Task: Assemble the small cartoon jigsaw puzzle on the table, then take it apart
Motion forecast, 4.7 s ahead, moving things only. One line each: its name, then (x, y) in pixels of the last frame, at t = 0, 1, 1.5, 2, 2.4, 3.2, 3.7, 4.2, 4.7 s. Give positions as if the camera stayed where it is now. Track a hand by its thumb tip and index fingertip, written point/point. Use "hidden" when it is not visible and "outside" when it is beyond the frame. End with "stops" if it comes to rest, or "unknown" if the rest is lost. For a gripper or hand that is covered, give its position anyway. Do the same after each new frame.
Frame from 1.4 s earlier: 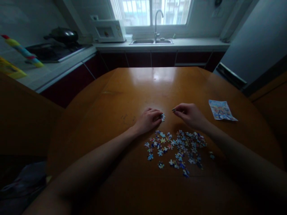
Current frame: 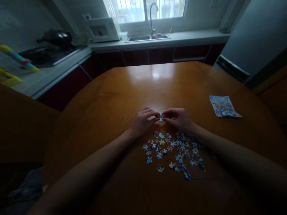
light blue jigsaw piece: (161, 116) (162, 117) (161, 121) (161, 121) (161, 122) (161, 122) (161, 119) stops
left hand: (161, 118)/(160, 117) (159, 116)/(158, 116) (161, 123)/(161, 122) (160, 123)/(161, 122) (160, 124)/(161, 123) (161, 124)/(159, 125) (155, 116)/(158, 116) (160, 121)/(162, 110) (160, 123)/(164, 118)
right hand: (163, 120)/(162, 117) (166, 118)/(166, 118) (165, 123)/(163, 123) (164, 123)/(163, 123) (164, 124)/(163, 124) (164, 123)/(163, 124) (164, 122)/(167, 122) stops

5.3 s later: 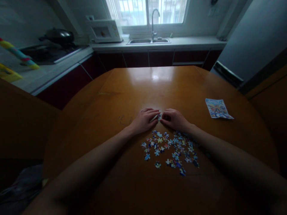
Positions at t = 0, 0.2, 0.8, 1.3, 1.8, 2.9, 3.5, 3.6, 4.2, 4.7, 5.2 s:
dark multicolored jigsaw piece: (157, 165) (157, 165) (157, 165) (157, 165) (157, 165) (157, 165) (155, 153) (155, 151) (153, 139) (162, 117) (160, 117)
left hand: (158, 120)/(162, 114) (158, 120)/(162, 114) (156, 120)/(162, 119) (155, 119)/(161, 119) (156, 119)/(160, 120) (156, 119)/(161, 120) (156, 119)/(161, 120) (156, 119)/(161, 120) (156, 119)/(160, 121) (159, 119)/(160, 116) (160, 121)/(160, 118)
right hand: (162, 120)/(165, 121) (162, 120)/(164, 121) (161, 119)/(164, 121) (161, 119)/(164, 121) (162, 118)/(163, 120) (160, 168)/(160, 168) (159, 163)/(155, 163) (160, 164)/(155, 163) (161, 149)/(158, 152) (165, 117)/(163, 117) (162, 118)/(161, 118)

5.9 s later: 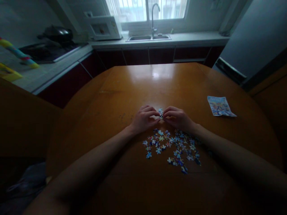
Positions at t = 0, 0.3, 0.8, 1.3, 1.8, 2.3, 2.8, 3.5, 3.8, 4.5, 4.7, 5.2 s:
right hand: (164, 119)/(164, 121) (165, 118)/(165, 120) (165, 117)/(165, 118) (163, 120)/(163, 123) (163, 120)/(162, 123) (165, 115)/(164, 117) (167, 114)/(165, 115) (166, 115)/(165, 116) (166, 114)/(164, 116) (165, 118)/(162, 120) (166, 118)/(162, 121) (165, 119)/(163, 118)

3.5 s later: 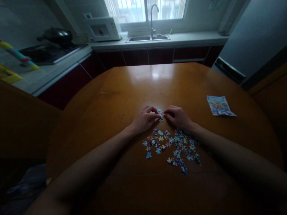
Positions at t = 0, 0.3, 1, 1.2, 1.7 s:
right hand: (166, 115)/(164, 116) (166, 115)/(164, 116) (165, 119)/(162, 121) (166, 119)/(162, 121) (164, 120)/(162, 118)

